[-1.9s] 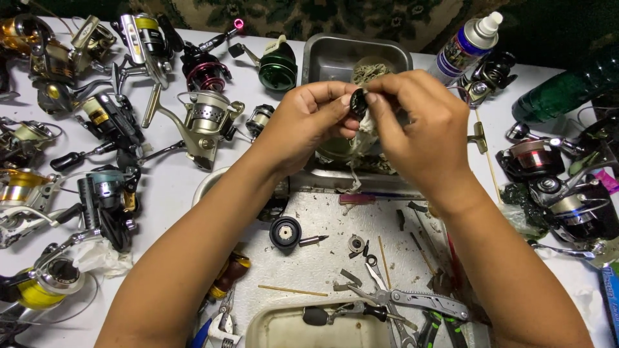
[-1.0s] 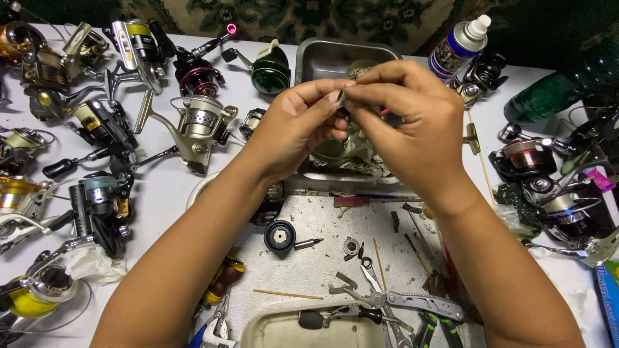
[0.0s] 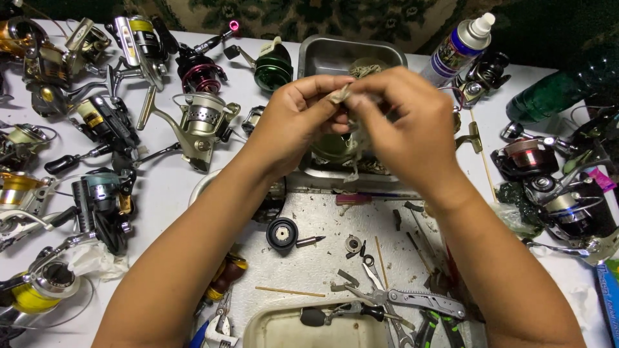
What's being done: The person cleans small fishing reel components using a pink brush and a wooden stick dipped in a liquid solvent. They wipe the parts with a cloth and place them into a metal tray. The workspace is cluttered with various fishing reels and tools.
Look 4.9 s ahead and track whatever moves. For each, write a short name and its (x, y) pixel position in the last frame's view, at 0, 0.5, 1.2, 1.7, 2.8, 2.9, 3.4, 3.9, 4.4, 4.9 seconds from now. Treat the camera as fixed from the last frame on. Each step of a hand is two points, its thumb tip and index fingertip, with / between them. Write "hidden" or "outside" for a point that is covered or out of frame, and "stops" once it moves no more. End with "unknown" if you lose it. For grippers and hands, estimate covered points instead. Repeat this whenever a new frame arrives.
small round black reel cap: (344, 96) (344, 93) (343, 92) (348, 97) (343, 89) (346, 89) (349, 93) (352, 97) (349, 96) (360, 96)
stained white cloth scrap: (354, 130) (357, 123) (365, 124) (384, 120) (374, 122) (378, 117) (384, 113) (375, 109) (356, 109) (361, 129)
left hand: (344, 104)/(354, 85) (337, 103)/(346, 83) (335, 103)/(346, 81) (341, 104)/(354, 86) (337, 96)/(349, 76) (336, 96)/(348, 75) (342, 102)/(340, 55) (350, 108)/(346, 63) (347, 109)/(345, 53) (356, 109)/(351, 55)
right hand: (355, 97)/(350, 93) (362, 93)/(357, 88) (378, 94)/(377, 86) (368, 97)/(373, 86) (364, 94)/(361, 87) (371, 89)/(367, 79) (388, 92)/(384, 72) (374, 97)/(363, 84) (358, 102)/(358, 80) (369, 98)/(366, 82)

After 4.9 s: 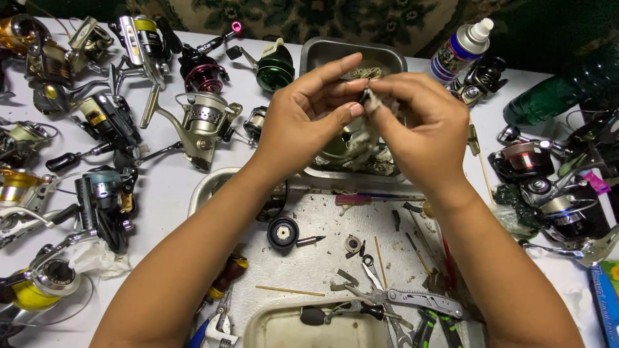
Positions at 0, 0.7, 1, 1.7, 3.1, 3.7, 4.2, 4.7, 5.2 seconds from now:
small round black reel cap: (365, 99) (360, 103) (359, 107) (355, 87) (355, 91) (365, 100) (358, 85) (361, 90) (357, 94)
stained white cloth scrap: (366, 130) (372, 106) (370, 112) (365, 124) (366, 101) (384, 109) (369, 125) (396, 114) (365, 111)
left hand: (361, 111)/(357, 58) (354, 105)/(347, 45) (355, 103)/(349, 50) (347, 91)/(336, 53) (351, 99)/(353, 90) (361, 109)/(359, 97) (351, 98)/(349, 86) (355, 98)/(355, 83) (356, 98)/(359, 87)
right hand: (374, 101)/(371, 84) (382, 98)/(363, 78) (372, 103)/(357, 99) (364, 106)/(369, 94) (366, 92)/(370, 71) (385, 104)/(373, 74) (372, 114)/(373, 99) (397, 96)/(391, 79) (368, 105)/(369, 77)

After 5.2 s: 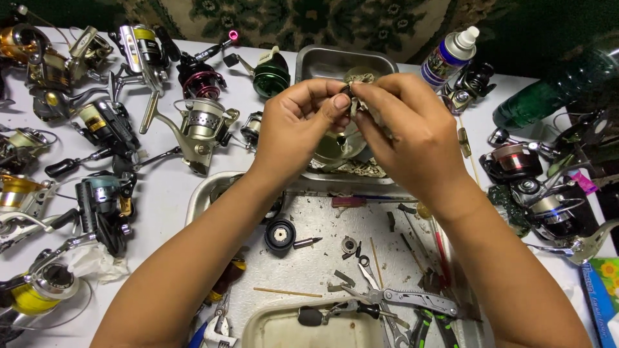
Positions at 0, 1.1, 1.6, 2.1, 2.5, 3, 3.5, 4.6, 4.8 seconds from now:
stained white cloth scrap: (356, 114) (373, 123) (389, 148) (379, 144) (364, 142) (360, 143) (355, 135) (362, 150) (371, 150)
left hand: (347, 102)/(350, 92) (346, 104)/(344, 94) (337, 98)/(337, 89) (337, 96)/(337, 89) (342, 98)/(344, 97) (344, 98)/(352, 84) (340, 96)/(346, 80) (345, 100)/(351, 88) (341, 95)/(349, 86)
right hand: (359, 109)/(359, 83) (360, 113)/(363, 104) (388, 120)/(387, 110) (381, 118)/(375, 110) (366, 108)/(365, 100) (371, 106)/(364, 96) (366, 109)/(363, 93) (376, 127)/(368, 129) (382, 121)/(372, 120)

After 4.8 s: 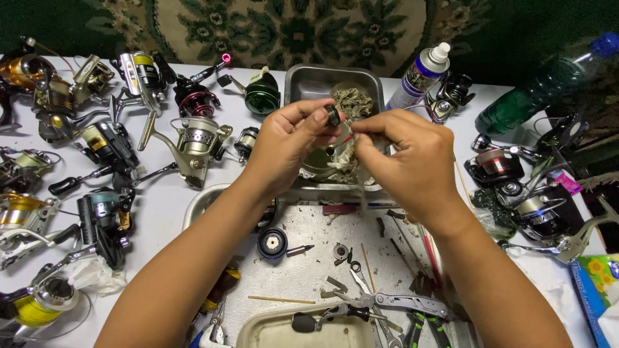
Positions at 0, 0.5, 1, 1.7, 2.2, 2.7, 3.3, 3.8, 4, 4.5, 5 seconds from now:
small round black reel cap: (332, 115) (333, 113) (334, 116) (333, 121) (321, 107) (332, 116) (344, 122) (342, 125) (337, 129) (343, 136) (348, 140)
stained white cloth scrap: (348, 159) (337, 163) (338, 158) (348, 167) (353, 178) (377, 224) (356, 238) stops
left hand: (323, 111)/(332, 102) (328, 117)/(330, 100) (328, 118)/(332, 101) (326, 122)/(335, 106) (310, 109)/(323, 91) (319, 117)/(332, 99) (331, 121)/(334, 107) (331, 125)/(341, 120) (328, 122)/(335, 124) (311, 105)/(317, 131) (327, 124)/(311, 149)
right hand: (360, 133)/(351, 132) (344, 131)/(335, 128) (346, 131)/(337, 129) (346, 124)/(336, 116) (353, 166)/(341, 155) (379, 212)/(366, 210) (351, 131)/(349, 123) (327, 144)/(347, 107) (323, 143)/(334, 109) (331, 149)/(343, 113) (336, 153)/(345, 118)

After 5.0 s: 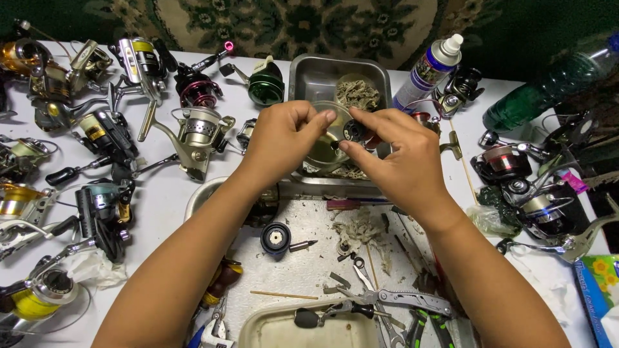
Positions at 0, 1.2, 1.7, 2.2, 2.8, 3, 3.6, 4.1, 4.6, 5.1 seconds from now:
small round black reel cap: (355, 130) (364, 155) (338, 177) (314, 183) (325, 207) (344, 215) (320, 247) (299, 273) stops
stained white cloth scrap: (360, 230) (360, 230) (360, 230) (363, 240) (396, 255) stops
left hand: (333, 114)/(317, 140) (366, 190)/(372, 153) (338, 205)/(348, 181) (300, 192)/(317, 181) (319, 208)/(334, 199) (339, 217)/(349, 202) (297, 206)/(306, 195) (325, 185)/(331, 174) (313, 178)/(330, 158) (315, 195)/(324, 167)
right hand: (343, 144)/(352, 108) (369, 163)/(372, 162) (371, 242)/(359, 221) (383, 246)/(375, 240) (423, 228)/(414, 209) (362, 230)/(354, 199) (308, 269)/(295, 258) (373, 209)/(364, 198) (369, 217)/(362, 209) (364, 233)/(352, 223)

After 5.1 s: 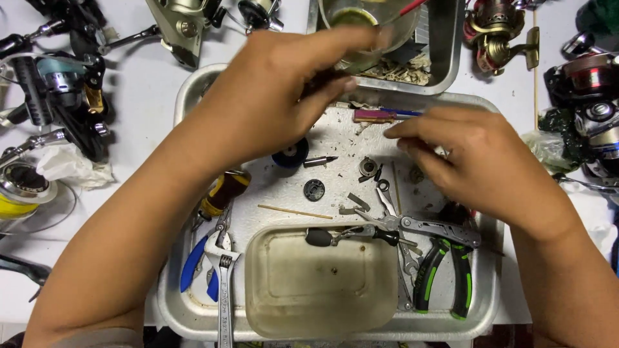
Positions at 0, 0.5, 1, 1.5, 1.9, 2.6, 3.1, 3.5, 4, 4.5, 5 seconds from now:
stained white cloth scrap: (447, 180) (447, 180) (447, 180) (447, 180) (447, 180) (456, 173) (568, 173) (496, 46) (429, 52) stops
pink brush with long silver ferrule: (483, 188) (483, 188) (483, 188) (483, 188) (483, 188) (483, 188) (483, 188) (483, 188) (483, 188) (485, 161) (543, 143)
tiny metal reel part: (334, 270) (334, 270) (334, 270) (393, 231) (479, 176) (426, 57) hidden hidden hidden hidden hidden
left hand: (353, 90)/(380, 38) (319, 106)/(391, 54) (319, 110)/(371, 94) (347, 107)/(393, 96) (491, 187)/(551, 132) (431, 61)/(433, 48) (373, 38)/(382, 28) (350, 25)/(343, 5) (357, 34)/(359, 14) (366, 59)/(368, 53) (364, 68)/(367, 64)
right hand: (406, 149)/(392, 136) (402, 211)/(408, 198) (369, 303)/(357, 293) (341, 284)/(336, 284) (506, 183)/(500, 177) (460, 192)/(456, 149) (576, 185)/(597, 156) (516, 48)/(520, 27) (464, 55)/(442, 29) (473, 173)/(492, 174) (531, 158)/(521, 149)

